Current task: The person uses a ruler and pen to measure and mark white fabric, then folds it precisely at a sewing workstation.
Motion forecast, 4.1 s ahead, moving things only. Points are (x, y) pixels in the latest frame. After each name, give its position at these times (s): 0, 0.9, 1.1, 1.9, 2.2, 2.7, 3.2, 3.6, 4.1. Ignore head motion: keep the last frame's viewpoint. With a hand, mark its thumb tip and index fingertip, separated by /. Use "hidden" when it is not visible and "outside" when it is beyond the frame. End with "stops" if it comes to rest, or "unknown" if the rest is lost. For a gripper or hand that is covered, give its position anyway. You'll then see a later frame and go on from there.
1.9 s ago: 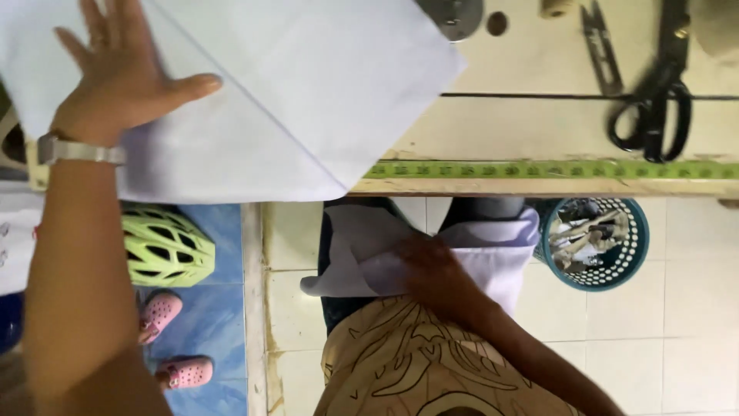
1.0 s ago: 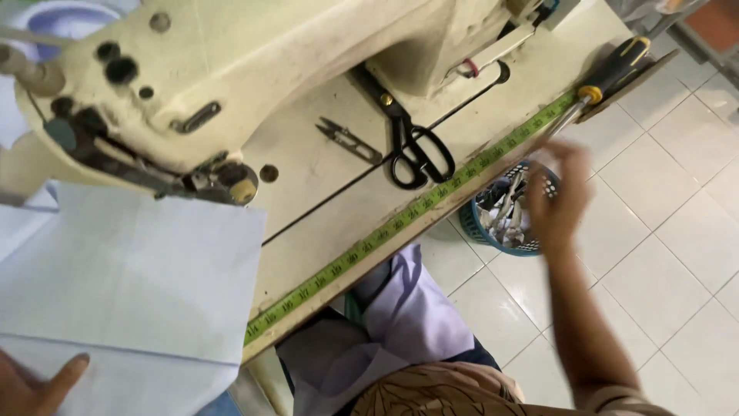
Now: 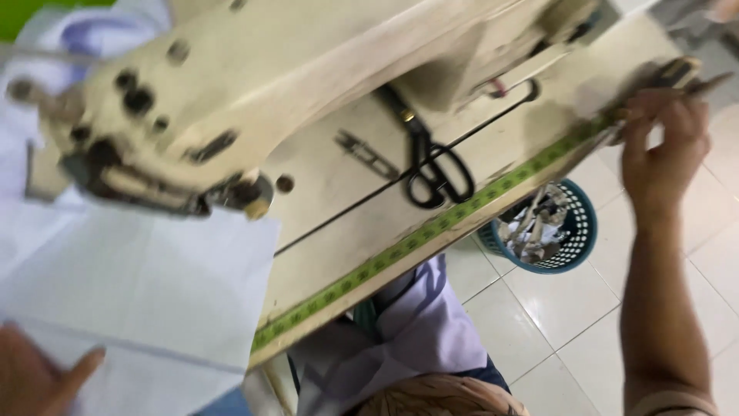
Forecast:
black pen: hidden hidden hidden (268, 334) (6, 374) outside outside outside (36, 405)
left hand: (96, 355)/(22, 323) (89, 390)/outside (92, 392)/outside (84, 404)/outside (70, 415)/outside outside outside stops
right hand: (647, 109)/(633, 109) (418, 226)/(404, 205) (340, 179)/(332, 172) (286, 344)/(277, 321) (15, 384)/(13, 364) outside outside outside (45, 401)/(51, 397)

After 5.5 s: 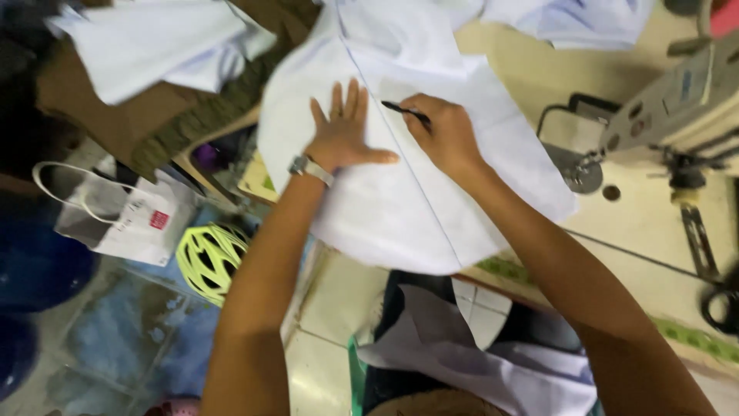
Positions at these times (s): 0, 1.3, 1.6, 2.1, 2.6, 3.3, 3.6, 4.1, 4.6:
white fabric panel: (406, 144) (406, 144) (406, 144) (408, 141) (392, 137) (402, 157) (395, 154) stops
black pen: (405, 111) (441, 187) (465, 233) (641, 310) hidden hidden hidden hidden hidden
left hand: (397, 163)/(363, 87) (401, 158)/(365, 85) (403, 157)/(366, 86) (404, 160)/(384, 103) (355, 250)/(338, 238) (318, 263)/(316, 265) (309, 259)/(310, 260) (322, 262)/(328, 251) (322, 270)/(330, 258)
right hand: (408, 116)/(401, 107) (447, 194)/(438, 191) (475, 247)/(466, 243) (699, 366)/(654, 309) outside (434, 295)/(417, 279) (374, 280)/(358, 278) (373, 273)/(361, 269) (316, 261)/(325, 253)

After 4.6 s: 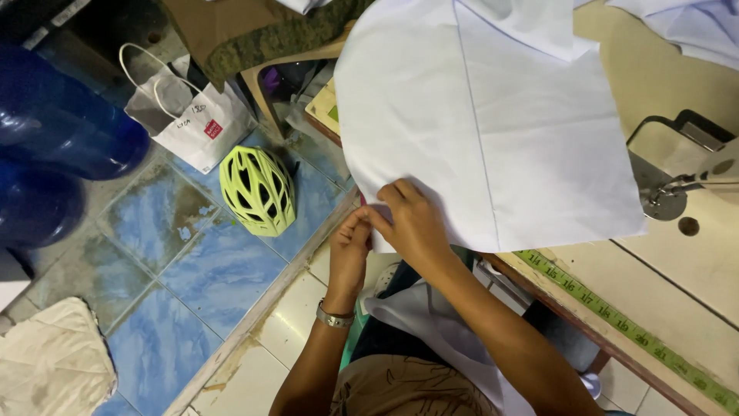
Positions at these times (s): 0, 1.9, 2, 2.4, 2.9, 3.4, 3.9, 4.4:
white fabric panel: (476, 121) (482, 141) (490, 141) (492, 148) (497, 127) (513, 118) stops
yellow ruler: hidden hidden hidden hidden (485, 169) (484, 167) (604, 87) outside
left hand: (366, 219)/(377, 210) (368, 216)/(365, 204) (370, 214)/(370, 203) (389, 205)/(387, 193) (438, 206)/(446, 192) (466, 183)/(468, 160) (468, 188)/(469, 164) (476, 198)/(476, 173)
right hand: (368, 205)/(379, 200) (613, 184)/(617, 174) (661, 200)/(671, 205) (627, 223)/(655, 208) (624, 169)/(642, 151) (477, 202)/(497, 174) (593, 133)/(592, 136) outside

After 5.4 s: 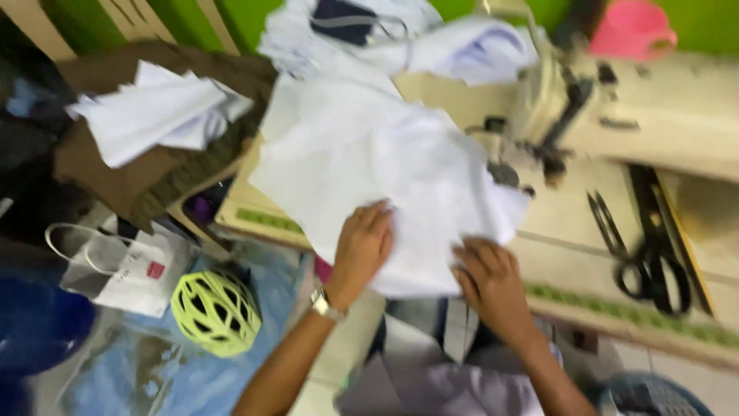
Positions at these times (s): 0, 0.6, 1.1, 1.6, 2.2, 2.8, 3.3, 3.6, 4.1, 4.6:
white fabric panel: (387, 185) (382, 169) (372, 191) (375, 182) (368, 178) (353, 187) (359, 187) (360, 185) (364, 188) (366, 190)
left hand: (392, 231)/(395, 215) (302, 77)/(310, 61) (297, 170)/(290, 182) (287, 67)/(286, 54) (266, 115)/(266, 115) (236, 160)/(238, 177) (236, 174)/(230, 178) (225, 171)/(229, 169) (237, 186)/(243, 192) (235, 182)/(235, 181)
right hand: (456, 274)/(455, 254) (450, 267)/(453, 250) (473, 270)/(468, 258) (475, 266)/(472, 253) (468, 259)/(466, 252) (463, 261)/(461, 255) (494, 280)/(503, 240) (561, 306)/(564, 294) (462, 275)/(453, 262) (460, 283)/(451, 270)

